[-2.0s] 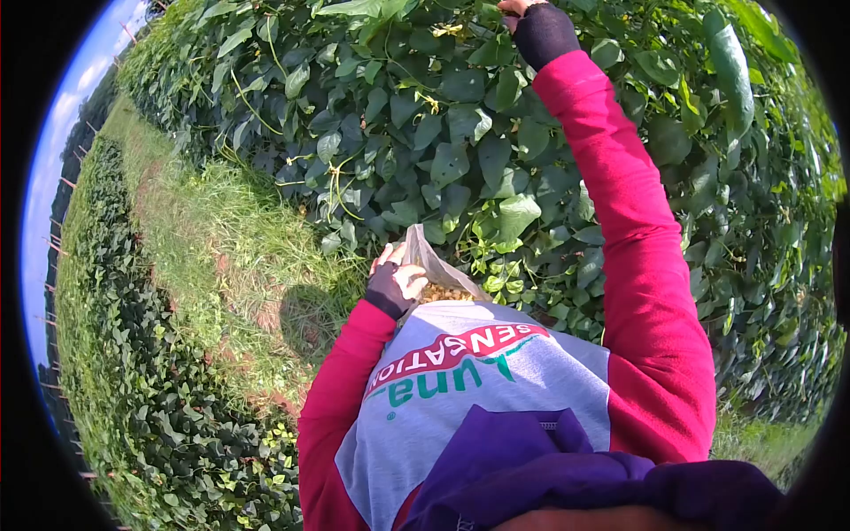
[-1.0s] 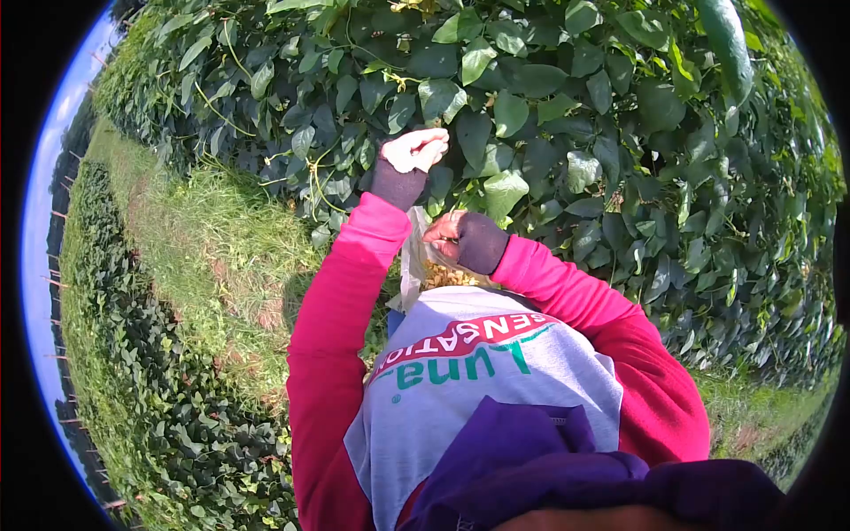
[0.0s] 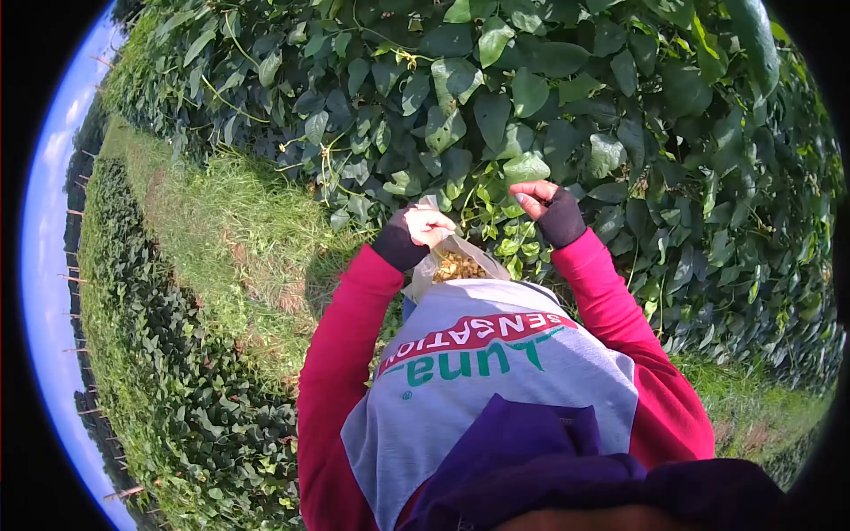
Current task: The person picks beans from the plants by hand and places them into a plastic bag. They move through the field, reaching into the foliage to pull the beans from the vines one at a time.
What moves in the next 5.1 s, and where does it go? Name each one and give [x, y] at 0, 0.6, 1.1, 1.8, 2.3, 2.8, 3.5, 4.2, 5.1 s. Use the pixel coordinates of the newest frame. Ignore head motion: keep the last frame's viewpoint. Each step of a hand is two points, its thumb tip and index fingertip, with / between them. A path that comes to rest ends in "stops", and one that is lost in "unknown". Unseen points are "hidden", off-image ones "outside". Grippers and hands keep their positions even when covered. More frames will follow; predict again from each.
clear plastic bag: [452, 260] [341, 230] stops
left hand: [446, 233]/[450, 227] [306, 203]/[300, 184] [275, 203]/[267, 187] [242, 264]/[241, 255] [245, 260]/[244, 251] unknown
right hand: [521, 198]/[515, 191] [332, 259]/[316, 208] [238, 190]/[233, 187] [212, 5]/outside outside unknown

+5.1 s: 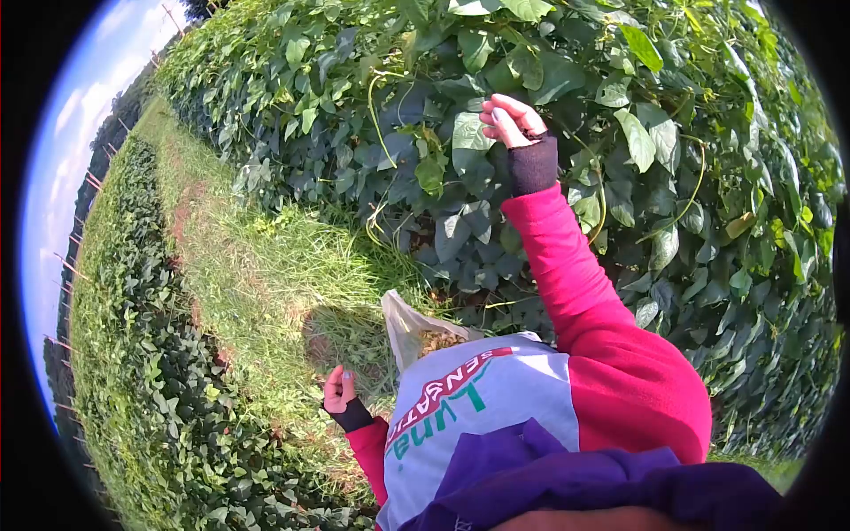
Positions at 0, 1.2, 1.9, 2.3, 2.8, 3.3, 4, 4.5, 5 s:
clear plastic bag: [421, 332] [421, 332] [421, 332] [421, 332] [421, 332] [286, 186] [305, 182] [311, 184] [305, 177]
left hand: [342, 373]/[337, 368] [263, 278]/[263, 275] [226, 232]/[228, 230] [217, 230]/[218, 228] [242, 197]/[243, 196] [248, 174]/[251, 173] [328, 101]/[328, 96] [316, 111]/[316, 112] [291, 177]/[292, 176]
right hand: [499, 116]/[497, 100] [364, 203]/[364, 198] [349, 183]/[350, 181] [370, 139]/[372, 141] [365, 136]/[369, 134] [276, 168]/[276, 168] [297, 179]/[293, 177] [347, 158]/[353, 157] [380, 151]/[377, 160]

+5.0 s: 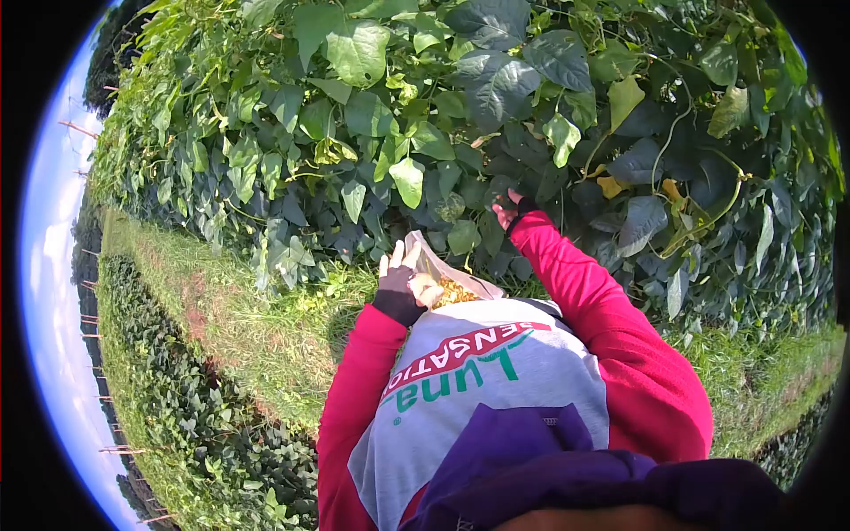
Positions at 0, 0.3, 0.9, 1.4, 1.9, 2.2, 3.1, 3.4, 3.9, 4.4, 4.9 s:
clear plastic bag: [446, 277] [441, 280] [430, 283] [360, 282] [344, 266] [342, 278] [342, 278] [342, 278] [342, 278] [342, 278] [249, 280]
small pale yellow bean bud: hidden hidden hidden hidden hidden hidden hidden [163, 149] [167, 144] [137, 214] hidden
left hand: [436, 291]/[429, 286] [424, 291]/[421, 284] [296, 208]/[296, 203] [256, 69]/[243, 54] [262, 58]/[257, 44] [299, 237]/[306, 226] [252, 367]/[251, 362] [252, 389]/[250, 384] [238, 392]/[238, 390] [176, 297]/[177, 293] [147, 212]/[147, 203]
right hand: [510, 189]/[505, 200] [509, 196]/[506, 198] [488, 219]/[485, 210] [369, 262]/[363, 252] [350, 264]/[346, 257] [351, 235]/[352, 218] [216, 213]/[209, 207] [180, 144]/[180, 139] [175, 133]/[177, 128] [150, 205]/[148, 203] [219, 278]/[208, 273]

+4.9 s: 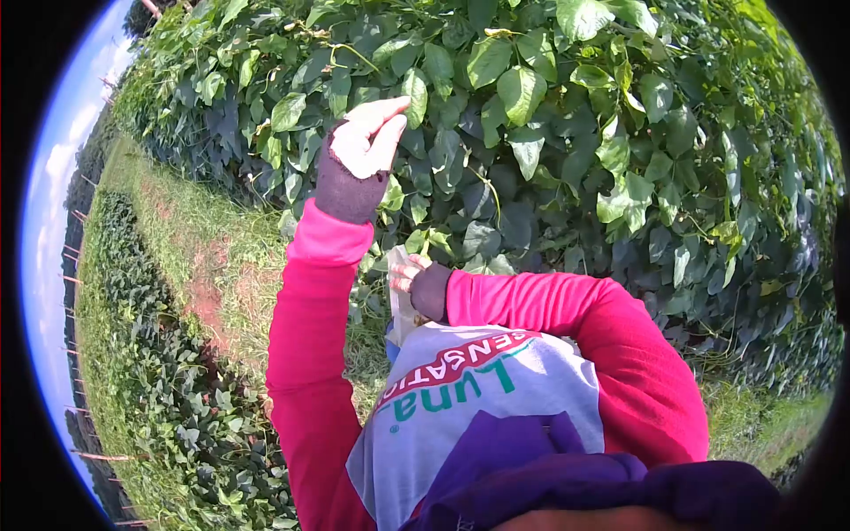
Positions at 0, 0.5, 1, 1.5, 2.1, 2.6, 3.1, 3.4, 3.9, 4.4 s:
clear plastic bag: [405, 297] [425, 269] [427, 272] [435, 284] [335, 250] stops
small pale yellow bean bud: [497, 32] [502, 29] [437, 142] hidden hidden hidden hidden hidden hidden hidden
left hand: [399, 123]/[405, 103] [492, 32]/[488, 28] [428, 149]/[430, 147] [413, 278]/[416, 270] [350, 200]/[349, 184] [303, 44]/[301, 27] [317, 30]/[318, 24] [298, 46]/[298, 30] [317, 37]/[319, 30] [270, 144]/[276, 138]
right hand: [422, 302]/[393, 287] [428, 278]/[424, 262] [439, 259]/[432, 249] [468, 178]/[486, 140] [485, 156]/[489, 149] [480, 152]/[486, 151] [458, 158]/[470, 140] [381, 163]/[380, 147] [332, 181]/[329, 169] [313, 88]/[325, 71]

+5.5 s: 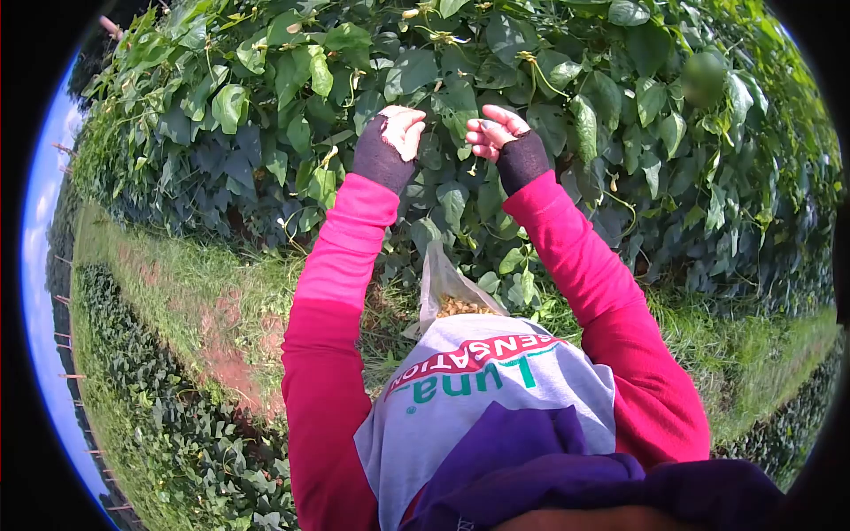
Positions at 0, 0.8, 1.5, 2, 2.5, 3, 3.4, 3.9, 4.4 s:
clear plastic bag: [452, 289] [452, 289] [452, 289] [452, 289] [452, 289] [401, 308] [372, 336] [372, 336] [296, 267]
left hand: [419, 127]/[420, 118] [363, 87]/[345, 87] [347, 82]/[343, 81] [345, 89]/[344, 86] [369, 228]/[374, 225] [386, 311]/[378, 298] [326, 342]/[319, 328] [267, 295]/[263, 282] [233, 65]/[239, 48]
right hand: [487, 125]/[484, 112] [459, 225]/[453, 213] [350, 78]/[348, 69] [352, 82]/[351, 78] [408, 243]/[402, 237] [384, 210]/[375, 199] [347, 41]/[342, 40] [316, 88]/[312, 85] [307, 271]/[302, 270]

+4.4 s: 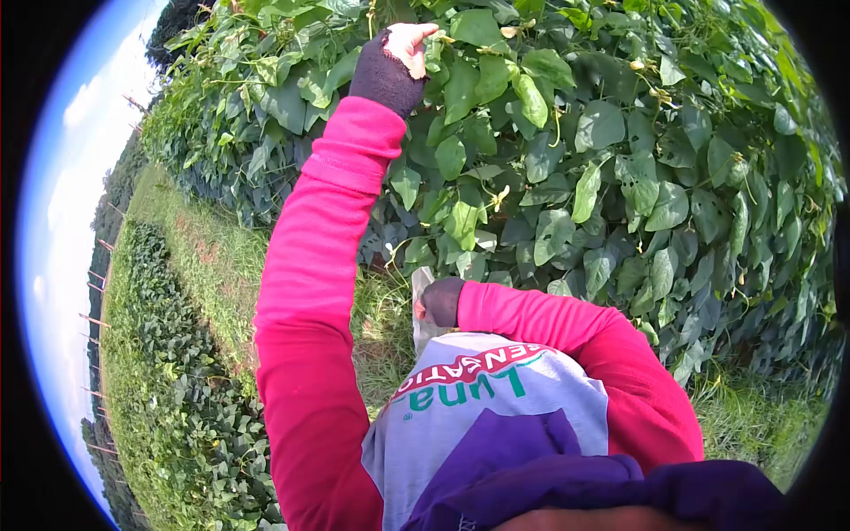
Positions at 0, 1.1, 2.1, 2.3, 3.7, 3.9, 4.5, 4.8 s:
clear plastic bag: [425, 312] [430, 281] [426, 294] [423, 291] [318, 257] [318, 257] [298, 247] [277, 257]
left hand: [421, 47]/[435, 28] [443, 74]/[456, 65] [416, 306]/[420, 293] [407, 292]/[411, 279] unknown
right hand: [435, 318]/[426, 315] [435, 298]/[427, 294] [392, 1]/[393, 10] [394, 0]/[397, 1] unknown

